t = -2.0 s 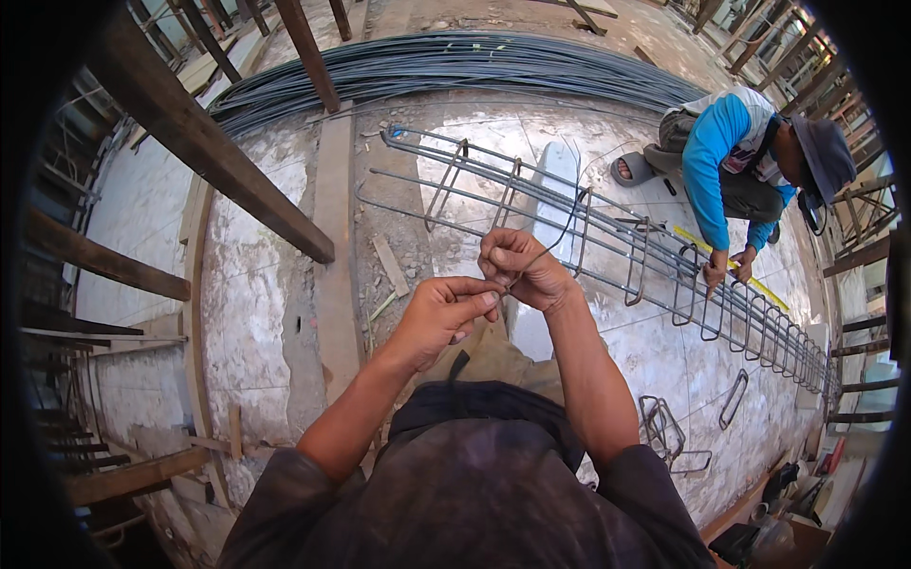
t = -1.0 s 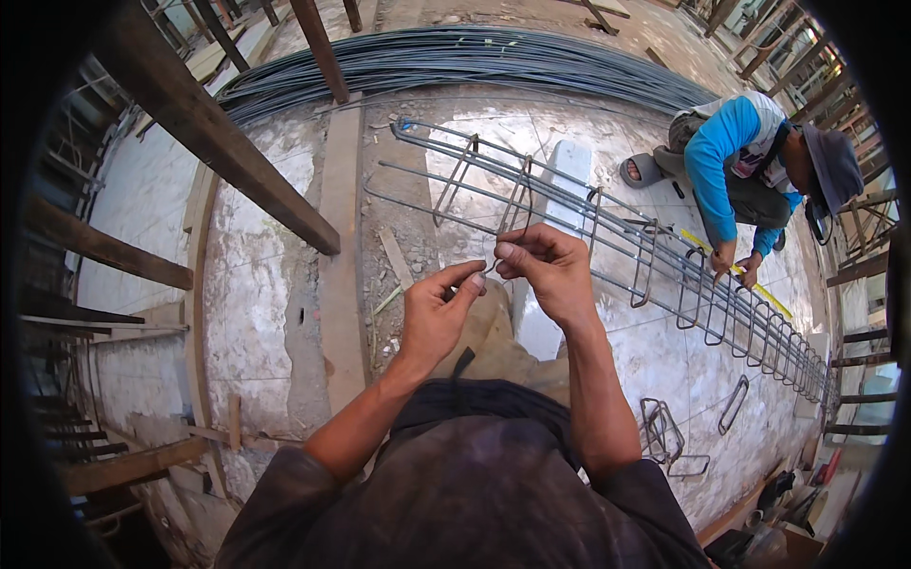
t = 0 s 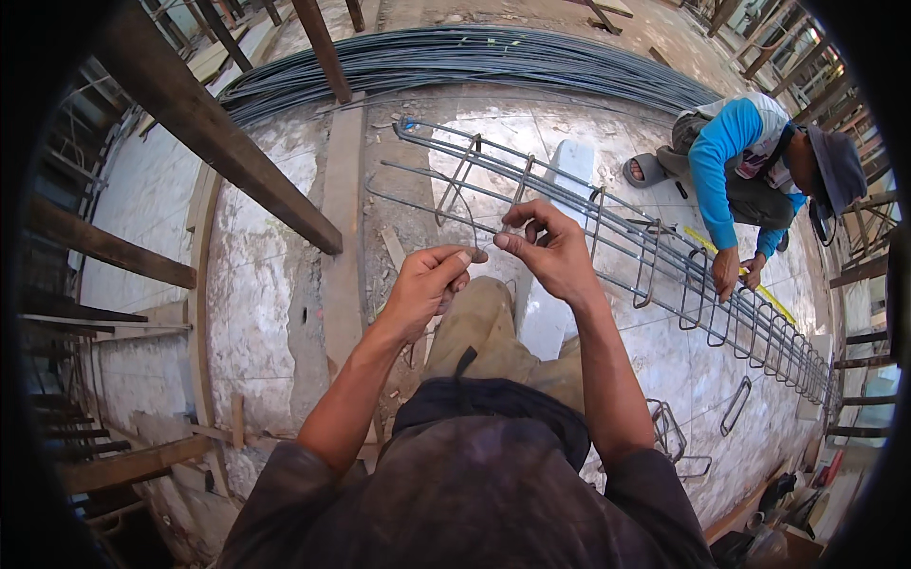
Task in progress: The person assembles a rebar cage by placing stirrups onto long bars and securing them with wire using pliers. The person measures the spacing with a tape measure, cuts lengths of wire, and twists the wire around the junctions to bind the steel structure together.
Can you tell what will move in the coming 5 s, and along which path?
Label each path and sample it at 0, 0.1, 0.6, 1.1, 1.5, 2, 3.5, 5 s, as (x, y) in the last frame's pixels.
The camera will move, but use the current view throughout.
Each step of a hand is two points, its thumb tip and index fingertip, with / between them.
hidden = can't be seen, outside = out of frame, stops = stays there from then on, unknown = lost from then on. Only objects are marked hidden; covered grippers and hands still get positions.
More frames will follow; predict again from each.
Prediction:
thin dark tie wire: (474, 242) (467, 237) (487, 246) (459, 246) (465, 255) (454, 250) (440, 250) (551, 287)
left hand: (466, 258)/(484, 266) (465, 257)/(481, 262) (468, 269)/(478, 263) (453, 207)/(460, 203) (467, 236)/(473, 230) (427, 208)/(430, 204) (427, 263)/(439, 253) (528, 281)/(519, 280)
right hand: (499, 240)/(512, 218) (499, 235)/(520, 204) (485, 221)/(487, 215) (469, 240)/(471, 224) (474, 214)/(473, 189) (479, 219)/(486, 195) (534, 236)/(538, 223) (551, 486)/(565, 507)

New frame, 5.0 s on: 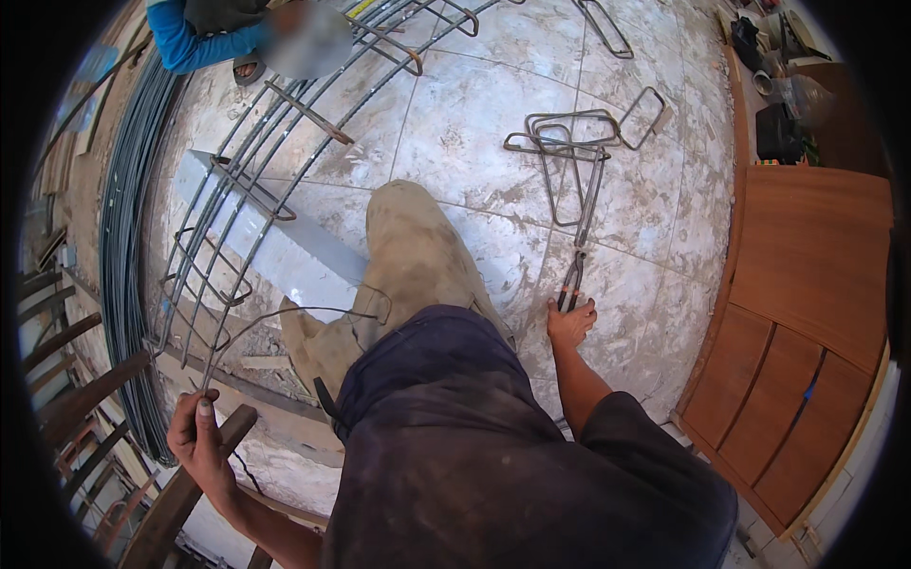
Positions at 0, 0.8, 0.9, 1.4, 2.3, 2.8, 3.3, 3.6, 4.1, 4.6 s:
thin dark tie wire: (228, 346) (241, 328) (239, 337) (231, 350) (230, 356) (251, 367) (249, 408) (256, 404) (259, 407) (270, 397)
pliers with black and orange handles: (572, 280) (391, 255) (329, 276) (277, 301) (210, 289) (280, 266) (208, 293) (259, 372) (260, 380) (297, 368)
left hand: (204, 399)/(210, 393) (220, 365)/(225, 353) (221, 374)/(224, 359) (223, 381)/(224, 364) (241, 415)/(244, 392) (233, 423)/(236, 399) (232, 448)/(234, 429) (234, 445)/(235, 424) (236, 443)/(236, 420) (233, 434)/(222, 414)
right hand: (556, 302)/(591, 298) (429, 283)/(399, 242) (378, 289)/(325, 249) (330, 312)/(266, 288) (265, 312)/(218, 268) (330, 294)/(297, 254) (268, 304)/(199, 296) (295, 359)/(236, 365) (292, 363)/(237, 375) (326, 383)/(313, 355)

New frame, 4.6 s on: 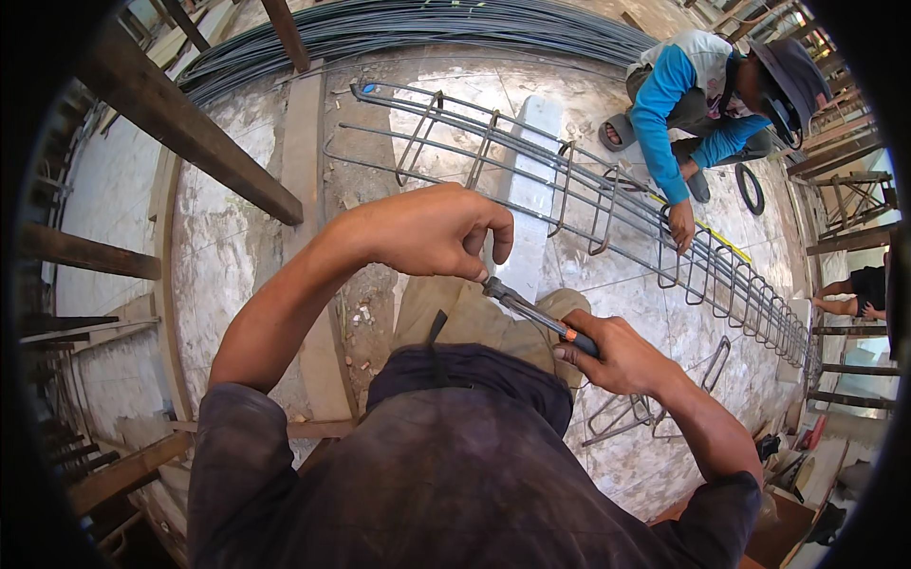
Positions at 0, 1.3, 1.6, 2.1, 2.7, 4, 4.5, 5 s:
thin dark tie wire: (498, 299) (481, 295) (469, 363) (469, 363) (544, 316) (567, 240) (567, 237) (558, 240)
pliers with black and orange handles: (541, 319) (510, 335) (499, 317) (597, 305) (574, 421) hidden hidden hidden
left hand: (481, 277)/(493, 256) (474, 290)/(479, 280) (446, 280)/(452, 258) (476, 357)/(478, 326) (506, 316)/(506, 311) (566, 224)/(565, 211) (562, 241)/(559, 238) (554, 239)/(550, 235)
right hand: (562, 354)/(561, 330) (503, 357)/(505, 363) (499, 331)/(507, 354) (589, 306)/(577, 330) (564, 414)/(568, 426) (567, 248)/(565, 243) (583, 232)/(579, 223) (576, 232)/(570, 229)

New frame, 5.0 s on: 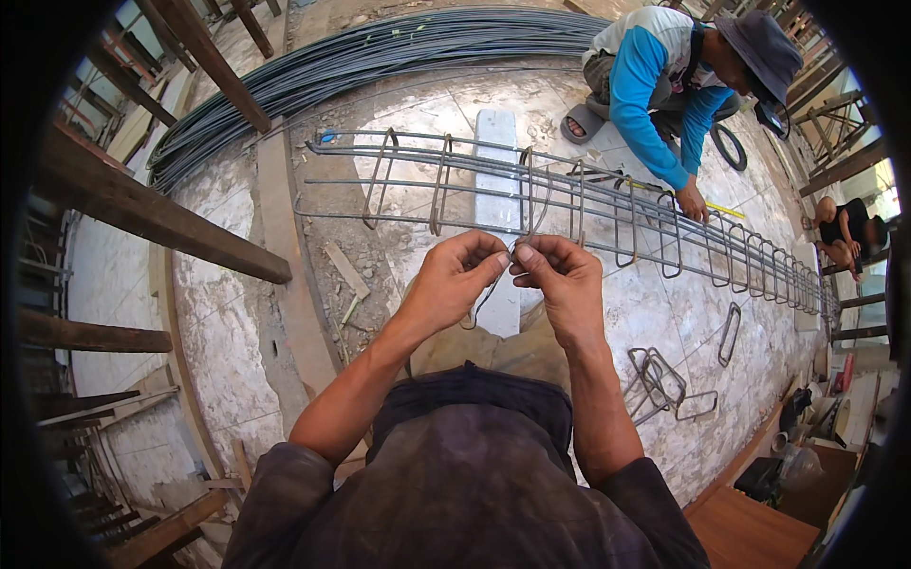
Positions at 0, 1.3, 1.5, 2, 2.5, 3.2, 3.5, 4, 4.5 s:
thin dark tie wire: (511, 259) (503, 264) (499, 270) (478, 291) (480, 259) (480, 247) (478, 260) (466, 244) (460, 256)
left hand: (506, 260)/(504, 255) (495, 271)/(496, 265) (490, 269)/(497, 271) (450, 234)/(460, 240) (473, 229)/(477, 233) (461, 265)/(474, 261) (467, 266)/(475, 257) (451, 265)/(453, 253) (456, 267)/(457, 255)
right hand: (524, 249)/(520, 247) (512, 253)/(513, 251) (509, 256)/(513, 253) (532, 247)/(511, 250) (492, 255)/(483, 267) (553, 211)/(533, 211) (490, 248)/(486, 247) (488, 246)/(490, 240) (480, 247)/(491, 229)

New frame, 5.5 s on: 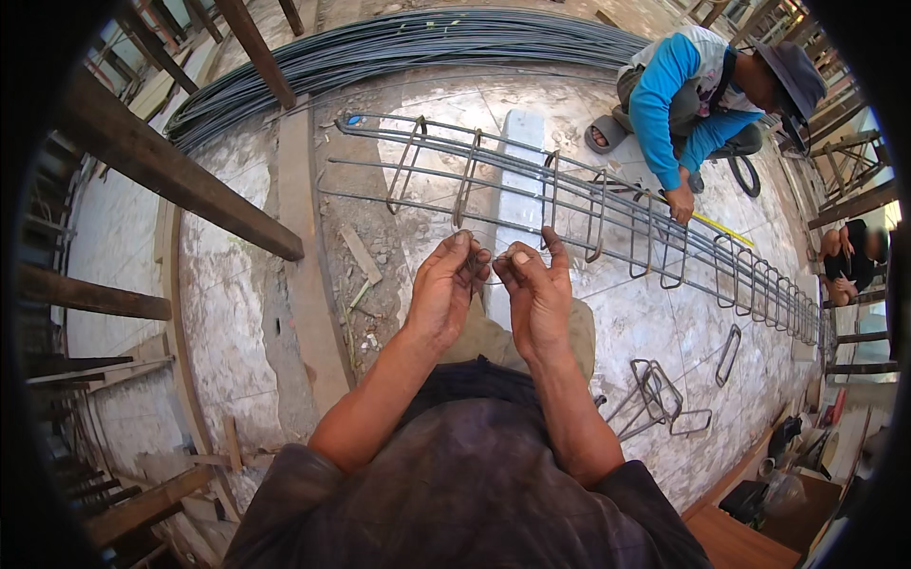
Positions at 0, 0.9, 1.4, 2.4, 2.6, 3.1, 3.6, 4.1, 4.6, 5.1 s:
thin dark tie wire: (491, 263) (479, 258) (496, 256) (500, 260) (504, 275) (501, 263) (494, 259) (494, 263) (509, 278) (516, 277)
left hand: (457, 239)/(467, 241) (466, 234)/(473, 229) (490, 256)/(490, 245) (485, 269)/(482, 266) (489, 286)/(485, 282) (490, 278)/(497, 266) (490, 267)/(489, 247) (489, 250)/(494, 252) (486, 245)/(495, 252) (504, 272)/(504, 270)
right hand: (521, 256)/(537, 232) (484, 253)/(486, 236) (505, 237)/(504, 234) (527, 244)/(520, 248) (530, 246)/(526, 260) (528, 222)/(525, 242) (500, 252)/(498, 254) (500, 262)/(496, 263) (528, 253)/(521, 253) (521, 252)/(519, 252)

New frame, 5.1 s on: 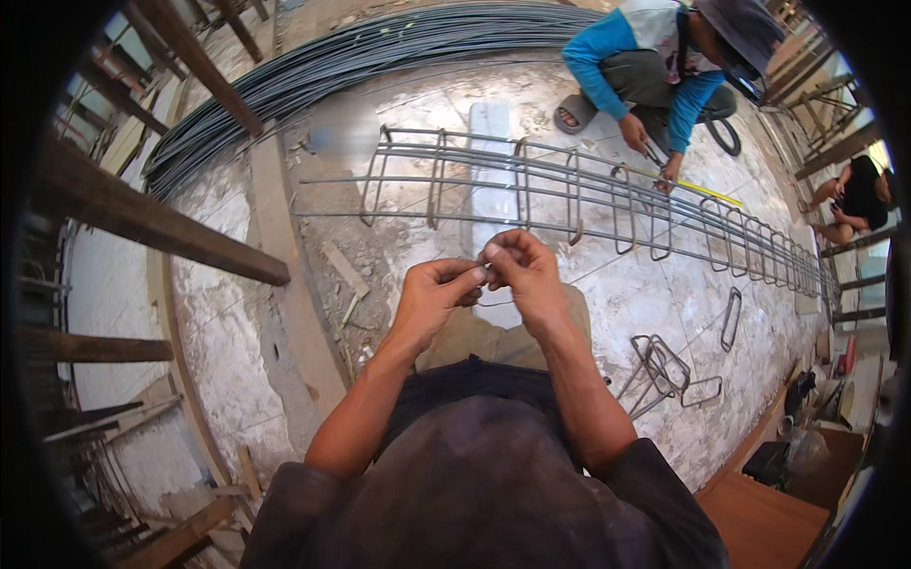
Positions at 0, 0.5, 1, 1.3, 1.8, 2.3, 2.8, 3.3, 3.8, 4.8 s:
thin dark tie wire: (487, 275) (471, 275) (465, 284) (561, 288) (654, 447) (636, 493) (553, 532) outside (710, 559) hidden
left hand: (473, 271)/(475, 269) (451, 263)/(456, 263) (459, 283)/(461, 278) (465, 331)/(483, 289) (470, 292)/(475, 277) (490, 274)/(489, 253) (665, 313)/(654, 297) (561, 381)/(541, 362) (786, 341)/(768, 333) (868, 269)/(861, 268)
right hand: (486, 249)/(485, 249) (486, 264)/(486, 258) (471, 259)/(468, 257) (587, 259)/(581, 258) (652, 446)/(651, 448) (636, 487)/(639, 494) (552, 530)/(545, 530) outside (718, 552)/(711, 551) unknown

